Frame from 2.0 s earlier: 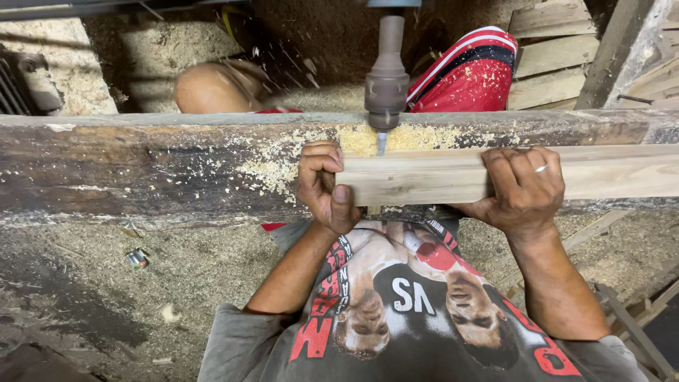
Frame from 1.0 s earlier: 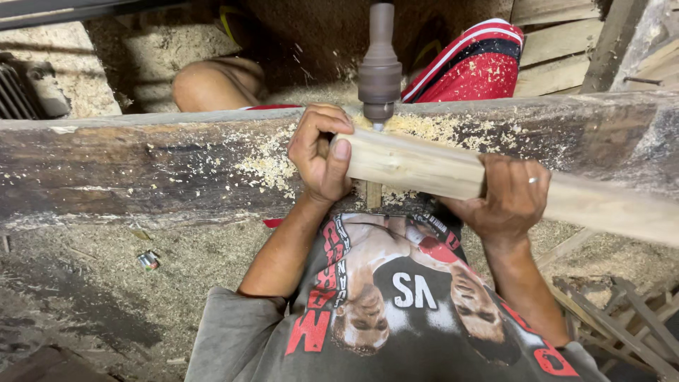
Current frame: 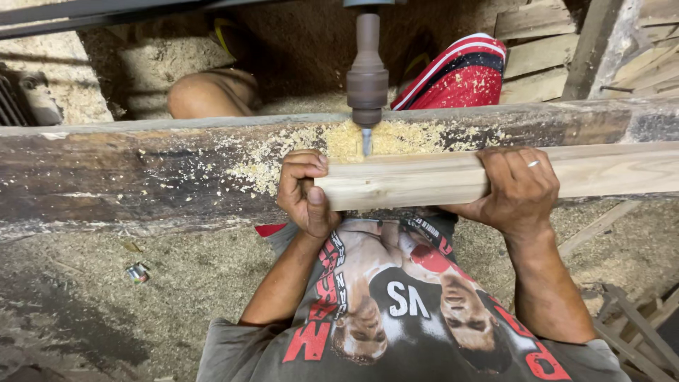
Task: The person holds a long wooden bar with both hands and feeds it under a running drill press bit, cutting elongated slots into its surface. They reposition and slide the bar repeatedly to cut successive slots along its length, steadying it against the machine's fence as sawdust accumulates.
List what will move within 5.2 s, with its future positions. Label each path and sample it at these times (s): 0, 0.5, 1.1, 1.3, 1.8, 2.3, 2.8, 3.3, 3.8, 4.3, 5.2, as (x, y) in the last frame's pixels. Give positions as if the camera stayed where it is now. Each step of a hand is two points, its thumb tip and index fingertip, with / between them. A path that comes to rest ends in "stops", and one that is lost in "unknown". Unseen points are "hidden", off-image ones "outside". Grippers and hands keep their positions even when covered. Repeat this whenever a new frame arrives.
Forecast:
long pale wooden bar: (458, 178) (464, 177) (468, 175) (468, 175) (466, 171) (467, 163) (468, 178) (460, 194) (460, 183) (457, 176) (463, 171)
left hand: (315, 192)/(321, 174) (320, 188)/(326, 171) (325, 186)/(328, 169) (325, 184)/(328, 167) (326, 177)/(327, 164) (323, 172)/(326, 154) (330, 144)/(329, 135) (318, 188)/(320, 175) (315, 191)/(318, 177) (312, 180)/(315, 168) (316, 173)/(318, 158)
right hand: (435, 191)/(482, 156) (438, 193)/(487, 159) (440, 195)/(490, 157) (439, 195)/(490, 157) (441, 188)/(488, 153) (440, 176)/(492, 141) (430, 188)/(487, 170) (430, 203)/(479, 178) (434, 196)/(481, 163) (432, 193)/(479, 157) (435, 184)/(486, 152)

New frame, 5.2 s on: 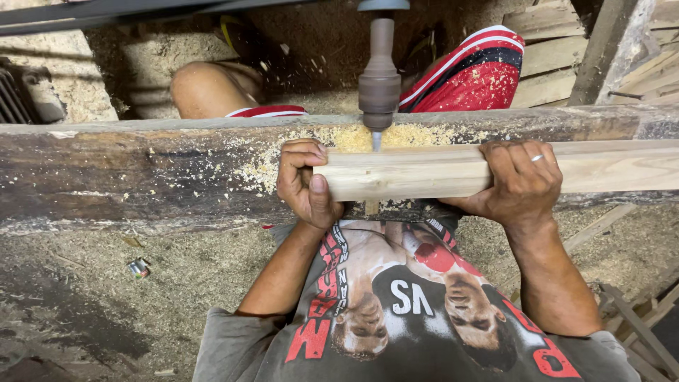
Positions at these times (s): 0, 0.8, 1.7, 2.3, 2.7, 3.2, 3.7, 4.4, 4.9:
long pale wooden bar: (463, 172) (466, 187) (452, 188) (452, 177) (454, 176) (456, 169) (455, 164) (443, 201) (440, 178)
left hand: (318, 176)/(320, 162) (326, 135)/(328, 130) (309, 197)/(312, 184) (305, 183)/(307, 172) (304, 183)/(308, 169) (303, 177)/(307, 160) (303, 154)/(307, 144) (297, 195)/(299, 181) (293, 190)/(294, 177)
right hand: (436, 185)/(486, 152) (424, 197)/(479, 178) (429, 198)/(474, 167) (427, 193)/(475, 157) (426, 195)/(476, 157) (427, 185)/(479, 150) (423, 179)/(482, 150) (414, 210)/(460, 183) (415, 196)/(466, 159)

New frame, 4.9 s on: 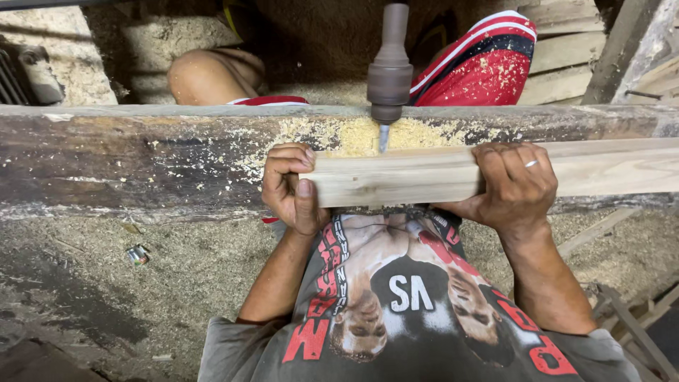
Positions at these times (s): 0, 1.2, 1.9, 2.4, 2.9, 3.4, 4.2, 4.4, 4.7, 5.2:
long pale wooden bar: (452, 175) (453, 165) (454, 179) (441, 211) (445, 196) (453, 190) (456, 191) (457, 190) (458, 189) (458, 184)
left hand: (306, 183)/(305, 169) (304, 170)/(305, 155) (308, 126)/(312, 112) (300, 187)/(303, 169) (301, 210)/(297, 196) (295, 184)/(296, 177) (289, 186)/(295, 177) (290, 184)/(295, 175) (290, 185)/(296, 174) (286, 180)/(293, 166)
right hand: (425, 192)/(478, 156) (426, 185)/(480, 144) (413, 189)/(473, 170) (416, 215)/(460, 192) (428, 208)/(465, 173) (422, 198)/(467, 167) (423, 207)/(474, 169) (425, 201)/(476, 167) (424, 201)/(477, 167) (426, 191)/(478, 160)

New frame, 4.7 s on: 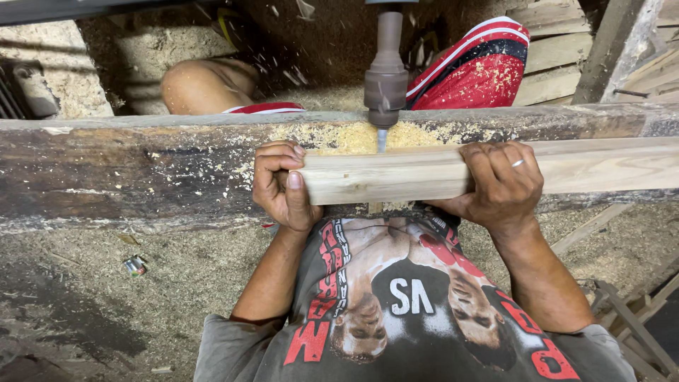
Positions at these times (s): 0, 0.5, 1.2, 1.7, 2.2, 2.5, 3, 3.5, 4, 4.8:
long pale wooden bar: (451, 173) (450, 168) (445, 175) (430, 190) (433, 181) (436, 177) (435, 174) (438, 170) (440, 164) (438, 172)
left hand: (294, 173)/(299, 164) (291, 168)/(296, 157) (292, 111)/(297, 105) (273, 192)/(277, 180) (276, 185)/(280, 172) (277, 179)/(284, 168) (275, 177)/(281, 165) (277, 171)/(283, 160) (275, 168)/(281, 156) (273, 112)/(283, 101)
right hand: (420, 189)/(467, 154) (422, 179)/(468, 147) (405, 182)/(459, 162) (406, 201)/(447, 171) (412, 194)/(452, 160) (414, 190)/(456, 154) (409, 192)/(452, 155) (412, 183)/(456, 149) (409, 183)/(458, 144) (398, 184)/(450, 156)

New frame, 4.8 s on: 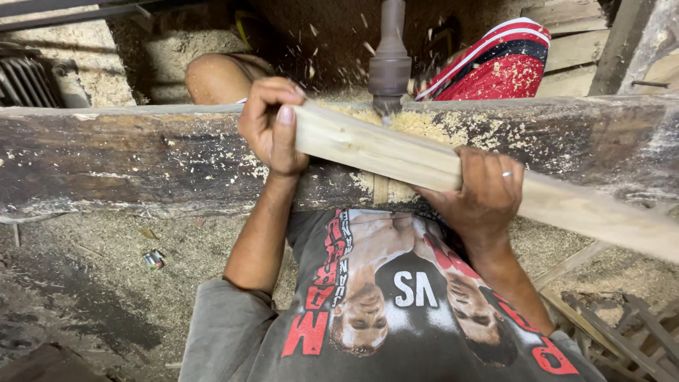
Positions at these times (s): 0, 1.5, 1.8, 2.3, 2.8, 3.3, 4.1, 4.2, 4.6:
long pale wooden bar: (446, 168) (483, 190) (502, 178) (512, 168) (507, 164) (450, 151) (487, 147) (505, 148) (519, 149)
left hand: (285, 107)/(295, 97) (344, 133)/(344, 122) (362, 141)/(358, 130) (365, 156)/(365, 142) (359, 140)/(359, 138) (291, 140)/(295, 137) (329, 139)/(332, 136) (354, 139)/(355, 136) (366, 140)/(368, 137)
right hand: (406, 180)/(459, 153) (465, 209)/(491, 170) (491, 202)/(517, 158) (509, 187)/(533, 148) (470, 179)/(525, 152) (419, 177)/(470, 140) (460, 169)/(503, 128) (483, 169)/(524, 129) (491, 172)/(539, 131)

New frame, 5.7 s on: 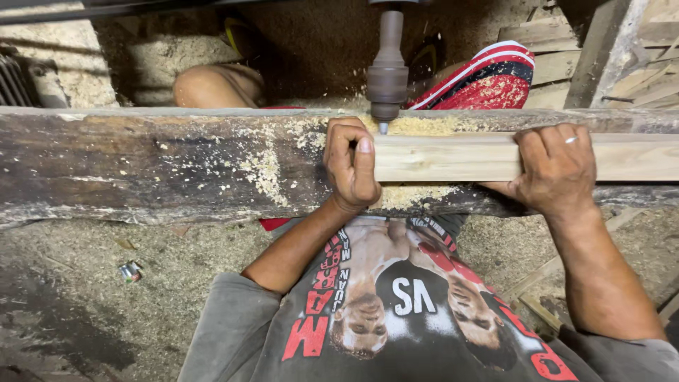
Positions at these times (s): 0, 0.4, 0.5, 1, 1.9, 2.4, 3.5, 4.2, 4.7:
long pale wooden bar: (508, 158) (486, 157) (451, 155) (456, 154) (434, 154) (489, 152) (504, 151) (474, 182) (419, 179)
left hand: (366, 142)/(366, 139) (341, 141)/(342, 139) (297, 139)/(299, 135) (305, 138)/(306, 135) (291, 133)/(295, 132) (341, 133)/(343, 131) (362, 130)/(365, 127) (331, 176)/(333, 166) (266, 156)/(275, 139)
right hand: (475, 172)/(524, 143) (452, 180)/(504, 149) (418, 183)/(471, 152) (428, 178)/(471, 144) (414, 176)/(463, 146) (457, 175)/(508, 142) (464, 167)/(523, 141) (445, 198)/(488, 162) (383, 207)/(418, 188)

